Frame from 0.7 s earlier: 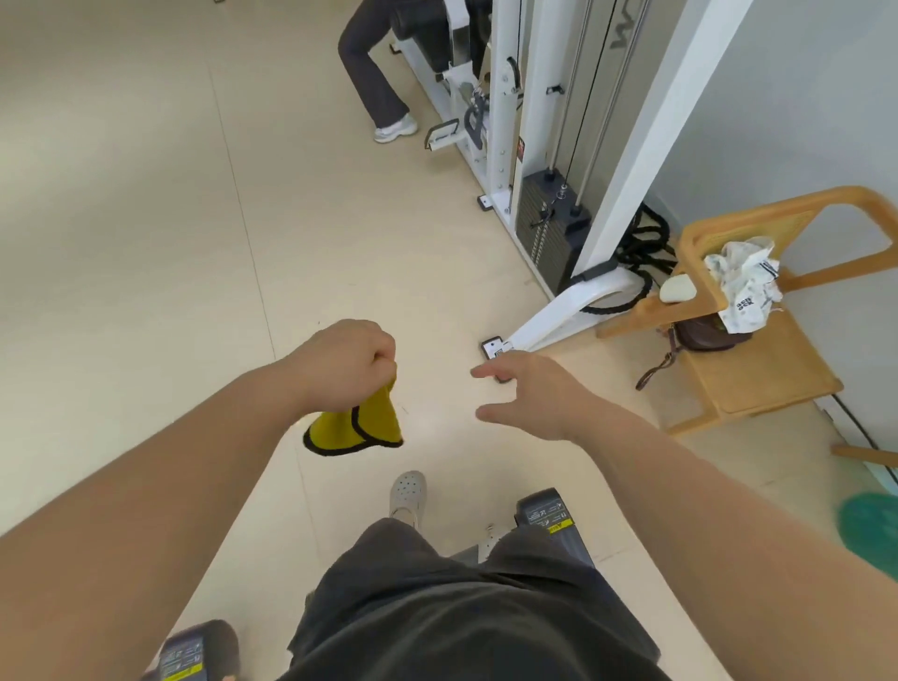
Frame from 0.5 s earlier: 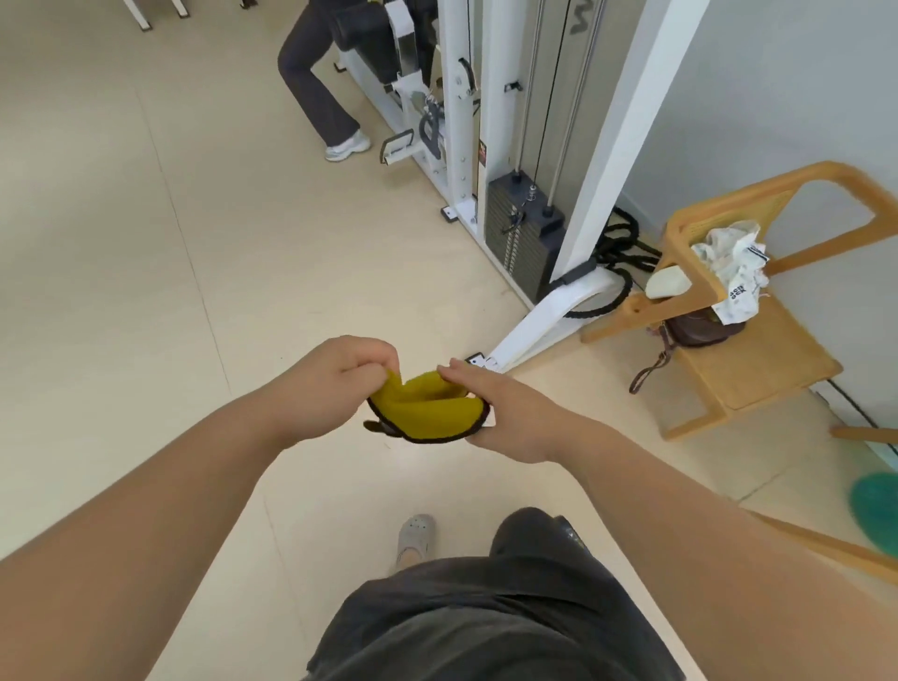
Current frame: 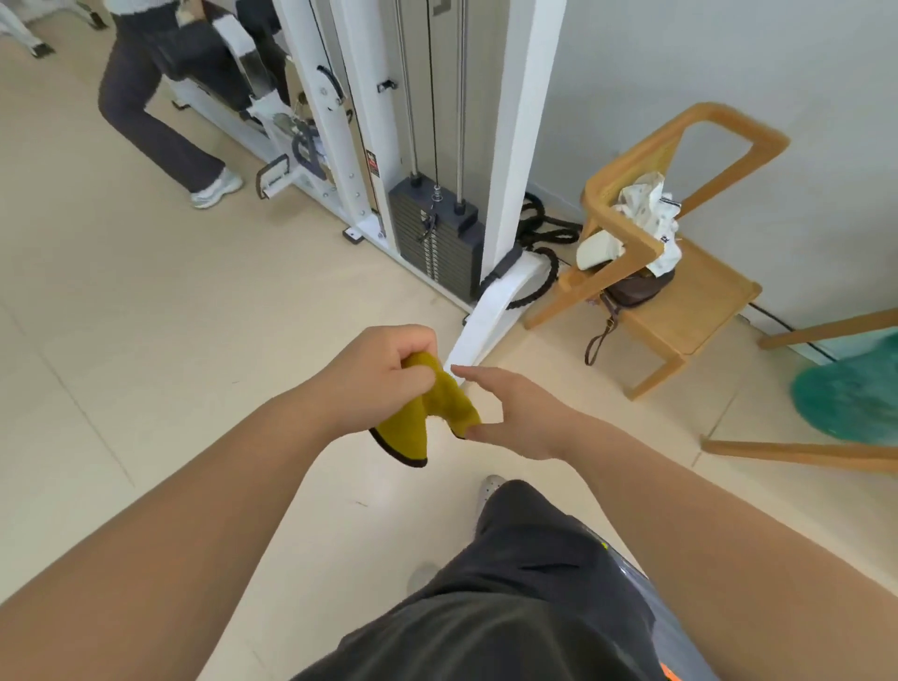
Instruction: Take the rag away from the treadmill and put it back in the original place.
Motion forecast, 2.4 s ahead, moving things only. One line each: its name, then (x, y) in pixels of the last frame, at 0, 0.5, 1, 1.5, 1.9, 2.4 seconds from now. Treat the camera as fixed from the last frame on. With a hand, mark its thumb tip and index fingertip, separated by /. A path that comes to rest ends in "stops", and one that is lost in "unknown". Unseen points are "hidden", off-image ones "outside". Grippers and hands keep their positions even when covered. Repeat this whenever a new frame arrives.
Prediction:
yellow rag with black trim: (420, 406) (598, 259) (784, 247) outside outside outside
left hand: (417, 374)/(425, 379) (534, 249)/(545, 233) (749, 208)/(753, 205) outside outside outside
right hand: (462, 426)/(450, 370) (663, 278)/(657, 278) (842, 239)/(842, 240) outside outside outside

